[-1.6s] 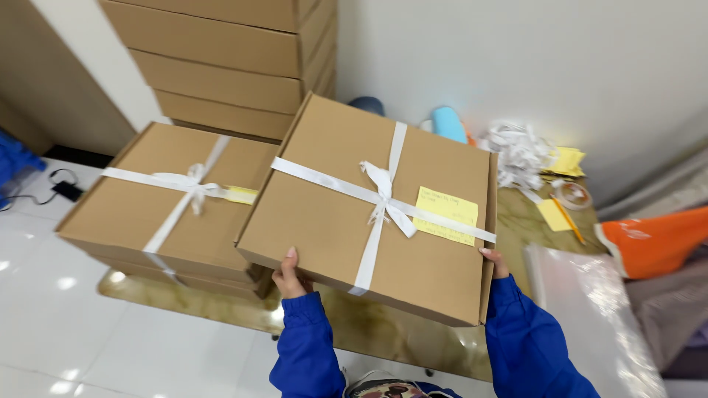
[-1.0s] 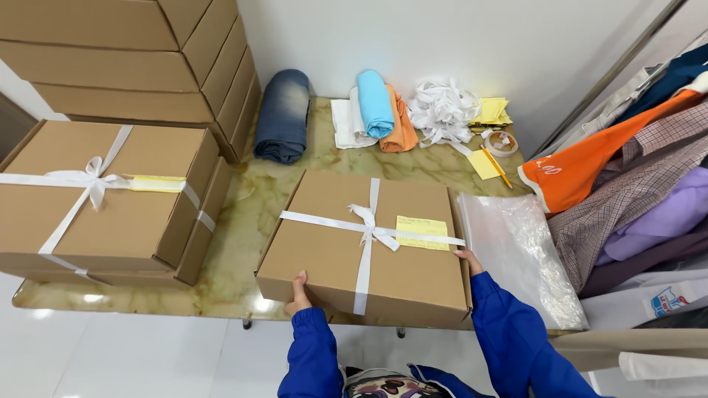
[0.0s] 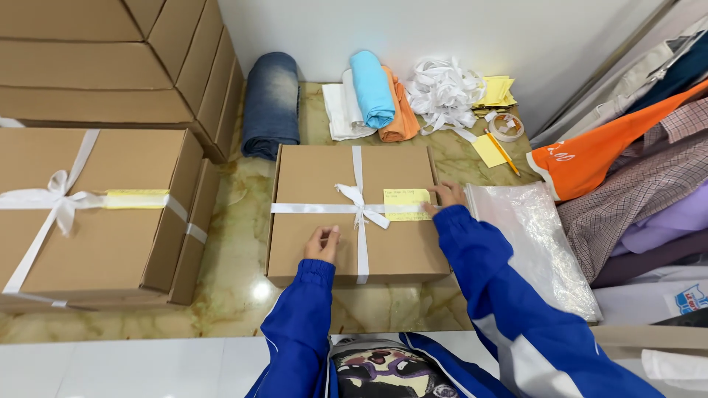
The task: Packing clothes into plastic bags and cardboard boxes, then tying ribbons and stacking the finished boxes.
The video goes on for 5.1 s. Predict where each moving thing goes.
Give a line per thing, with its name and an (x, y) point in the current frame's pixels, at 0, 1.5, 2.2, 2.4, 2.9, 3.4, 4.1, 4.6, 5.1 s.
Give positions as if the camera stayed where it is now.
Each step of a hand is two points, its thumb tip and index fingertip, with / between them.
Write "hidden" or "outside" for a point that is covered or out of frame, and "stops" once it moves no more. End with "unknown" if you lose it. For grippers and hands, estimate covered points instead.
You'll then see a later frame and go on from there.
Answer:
yellow handwritten note: (407, 205) (467, 118) (512, 82) (502, 81) stops
white ribbon: (361, 209) (361, 209) (361, 209) (361, 209) (361, 209) (361, 209) (378, 201) stops
left hand: (336, 228)/(337, 231) (399, 184)/(402, 187) (428, 165)/(424, 164) (428, 167)/(424, 166) (387, 163)/(386, 163) (353, 199)/(352, 194) (376, 205)/(373, 206) (359, 202)/(360, 204) (344, 199)/(342, 199)
right hand: (423, 206)/(429, 190) (475, 145)/(476, 143) (510, 108)/(516, 109) (506, 118)/(496, 120) (537, 110)/(498, 138) (406, 176)/(400, 186) (382, 207)/(387, 198) (380, 188)/(392, 186) (390, 172)/(385, 179)

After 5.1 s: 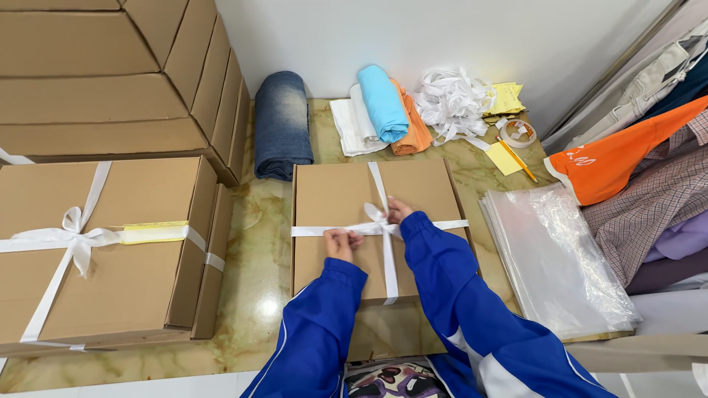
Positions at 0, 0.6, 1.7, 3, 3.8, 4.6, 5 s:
brown cardboard box with hinged lid: (383, 231) (383, 231) (383, 231) (383, 231) (383, 231) (362, 214) (365, 208)
white ribbon: (383, 227) (387, 228) (377, 222) (373, 273) (360, 297) (363, 289) (364, 315)
left hand: (342, 231)/(341, 231) (398, 253)/(370, 228) (313, 215)/(308, 229) (302, 293)/(290, 277) (339, 295)/(356, 305) (368, 288)/(369, 303) (365, 317)/(363, 326)
right hand: (390, 196)/(385, 202) (385, 208)/(380, 207) (443, 209)/(457, 223) (457, 277)/(464, 259) (389, 298)/(391, 293) (392, 276)/(386, 269) (386, 267)/(382, 263)

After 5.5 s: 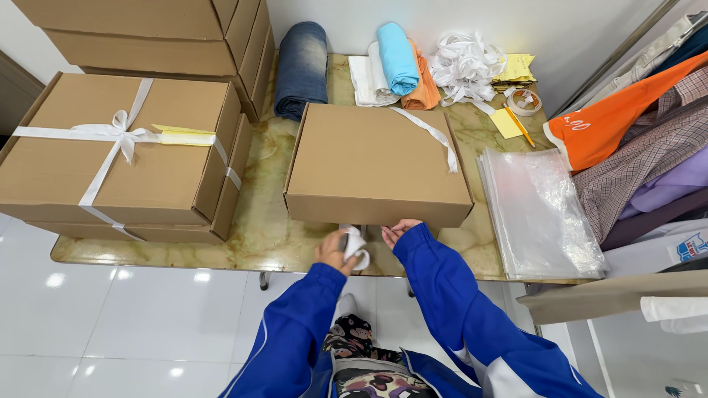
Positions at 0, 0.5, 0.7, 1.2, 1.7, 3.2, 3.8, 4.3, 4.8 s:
white ribbon: (355, 248) (343, 241) (333, 242) (334, 262) (327, 261) (344, 286) (345, 268) (330, 283) (338, 268)
left hand: (354, 254)/(348, 240) (339, 236)/(334, 244) (333, 235)/(336, 255) (334, 259)/(333, 264) (322, 254)/(322, 270) (351, 272)/(351, 276) (349, 246)/(340, 258) (331, 265)/(326, 269) (341, 261)/(333, 266)
right hand: (394, 227)/(391, 220) (399, 223)/(396, 216) (399, 221)/(396, 217) (404, 185)/(400, 213) (398, 201)/(404, 222) (345, 233)/(341, 238) (337, 278)/(338, 278) (359, 212)/(359, 213) (343, 238)/(342, 234)

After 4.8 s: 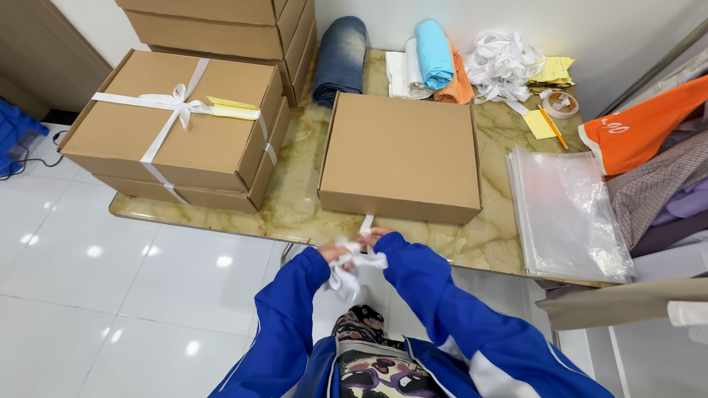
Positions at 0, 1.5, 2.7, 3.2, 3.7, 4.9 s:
white ribbon: (352, 265) (500, 149) (520, 94) (511, 114) (511, 128) (511, 85)
left hand: (356, 257)/(347, 262) (460, 110)/(466, 112) (396, 129)/(401, 130) (400, 137)/(405, 139) (410, 136)/(414, 138) (411, 136)/(415, 139)
right hand: (360, 236)/(359, 233) (501, 142)/(508, 139) (553, 94)/(542, 81) (538, 104)/(540, 93) (514, 139)/(535, 115) (523, 76)/(527, 67)

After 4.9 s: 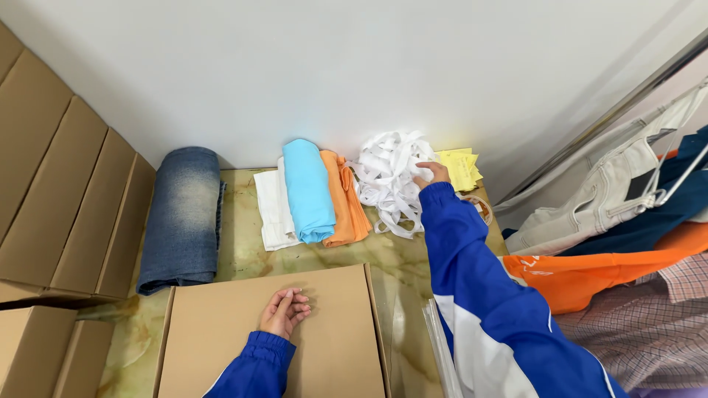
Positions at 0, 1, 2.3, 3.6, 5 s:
brown cardboard box with hinged lid: (274, 348) (274, 348) outside (265, 321) (265, 321)
white ribbon: (403, 188) (395, 221) stops
rolled blue jeans in clear bag: hidden hidden (252, 326) (252, 326) (260, 307)
left hand: (290, 292)/(298, 291) (216, 355)/(211, 346) outside (331, 360)/(322, 334) (261, 378)/(199, 388)
right hand: (413, 178)/(416, 166) (402, 346)/(400, 331) outside/(410, 395) (305, 371)/(291, 327) (319, 393)/(365, 341)

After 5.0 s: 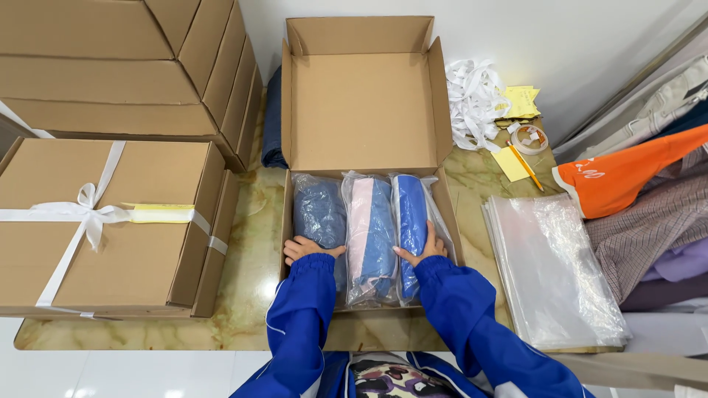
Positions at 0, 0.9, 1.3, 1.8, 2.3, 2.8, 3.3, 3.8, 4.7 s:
brown cardboard box with hinged lid: (367, 175) (367, 175) (367, 175) (367, 175) (367, 175) (367, 175) (386, 174) stops
rolled blue jeans in clear bag: (319, 227) (325, 216) (311, 211) (326, 208) (265, 217) (265, 222) (284, 232) (268, 239) (261, 233)
pink and blue clothes roll in clear bag: (370, 238) (370, 238) (370, 238) (370, 238) (370, 238) (368, 234) (390, 240) (387, 238) (380, 222)
left hand: (341, 244)/(297, 239) (339, 240)/(307, 222) (319, 223)/(283, 204) (327, 228)/(298, 210) (266, 229)/(230, 213) (263, 224)/(237, 212) (278, 232)/(270, 226) (278, 237)/(233, 215) (373, 213)/(360, 218)
right hand: (393, 249)/(430, 221) (394, 243)/(426, 218) (395, 239)/(424, 212) (349, 210)/(339, 193) (269, 211)/(275, 213) (359, 236)/(371, 217) (367, 249)/(409, 221) (376, 241)/(410, 216) (374, 227)/(402, 202)

